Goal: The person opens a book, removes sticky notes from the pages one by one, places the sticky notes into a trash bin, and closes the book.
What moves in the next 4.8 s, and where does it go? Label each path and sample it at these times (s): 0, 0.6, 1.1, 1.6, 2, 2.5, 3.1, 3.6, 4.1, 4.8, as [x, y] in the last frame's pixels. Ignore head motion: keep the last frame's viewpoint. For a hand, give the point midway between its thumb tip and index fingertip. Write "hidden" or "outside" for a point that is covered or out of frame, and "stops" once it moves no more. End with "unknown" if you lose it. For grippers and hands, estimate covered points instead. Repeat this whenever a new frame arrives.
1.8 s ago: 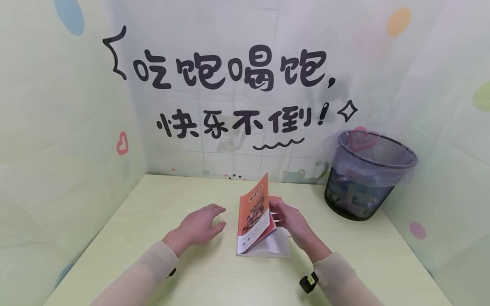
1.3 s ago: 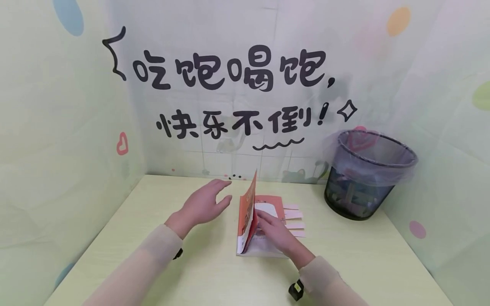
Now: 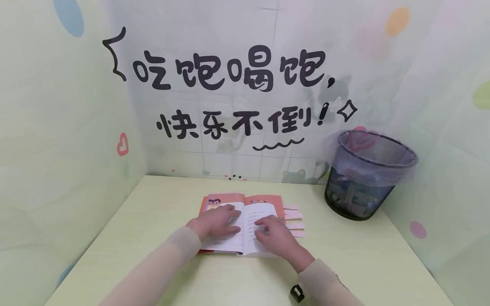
left hand: [234, 221] [232, 230] [229, 234] [233, 236] [232, 235] [233, 232] [235, 230] unknown
right hand: [248, 229] [267, 230] [268, 237] [271, 237] [271, 234] [270, 234] [273, 232] [272, 230] [271, 208] [260, 207]

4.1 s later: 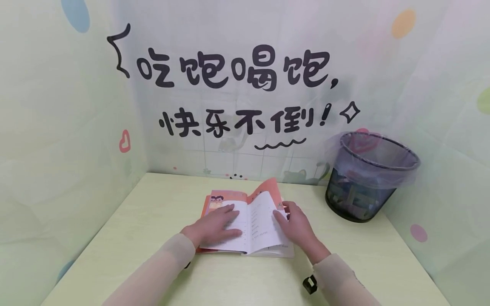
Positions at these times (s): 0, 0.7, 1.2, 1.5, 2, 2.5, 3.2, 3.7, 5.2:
left hand: [233, 222] [209, 215] [202, 213] [199, 207] [209, 202] [230, 220] [234, 226] unknown
right hand: [272, 207] [261, 206] [240, 225] [236, 229] [232, 233] [230, 233] [231, 232] [268, 221] [274, 222]

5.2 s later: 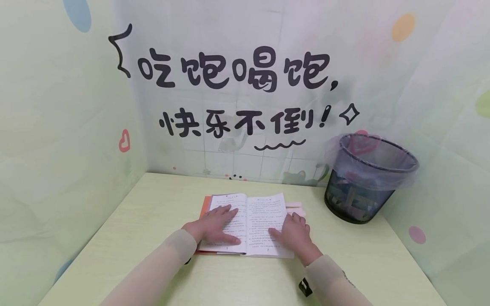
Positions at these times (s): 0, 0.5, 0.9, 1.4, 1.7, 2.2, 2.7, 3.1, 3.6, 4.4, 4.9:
right hand: [274, 223] [267, 208] [267, 204] [263, 209] [255, 218] [242, 223] [234, 232] [233, 234] unknown

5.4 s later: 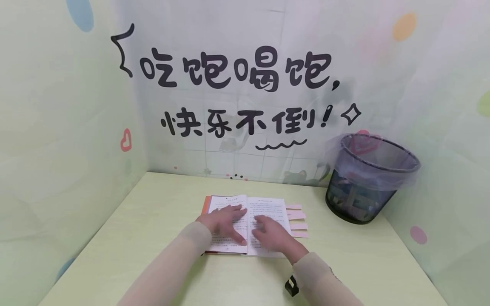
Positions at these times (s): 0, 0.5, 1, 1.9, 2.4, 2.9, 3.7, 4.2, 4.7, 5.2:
right hand: [248, 223] [276, 225] [275, 226] [271, 225] [270, 206] [258, 216] [230, 238] [228, 246] [227, 245] [246, 228]

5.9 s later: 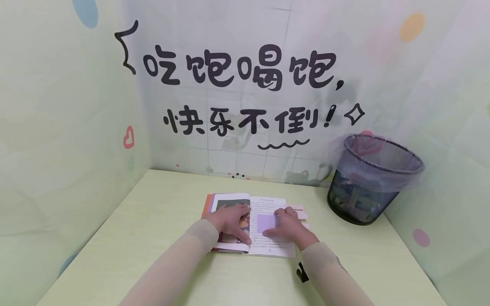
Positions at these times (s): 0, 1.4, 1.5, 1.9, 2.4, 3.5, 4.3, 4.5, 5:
purple square sticky note: [266, 224] [265, 224] [265, 224] [265, 222] [283, 207] [377, 145] hidden hidden hidden
right hand: [263, 223] [263, 226] [263, 227] [266, 229] [285, 213] [380, 153] [356, 158] [343, 164] [316, 185]

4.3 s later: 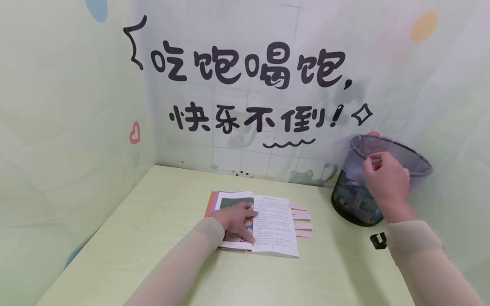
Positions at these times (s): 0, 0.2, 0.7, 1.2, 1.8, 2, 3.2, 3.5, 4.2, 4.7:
pink sticky tab: [299, 207] [299, 207] [299, 207] [299, 207] [295, 206] [296, 206] [294, 205] [296, 204] [298, 200] [307, 185]
right hand: [363, 159] [349, 165] [321, 184] [296, 202] [287, 208] [287, 208] [288, 209] [291, 207] [297, 204] [305, 188]

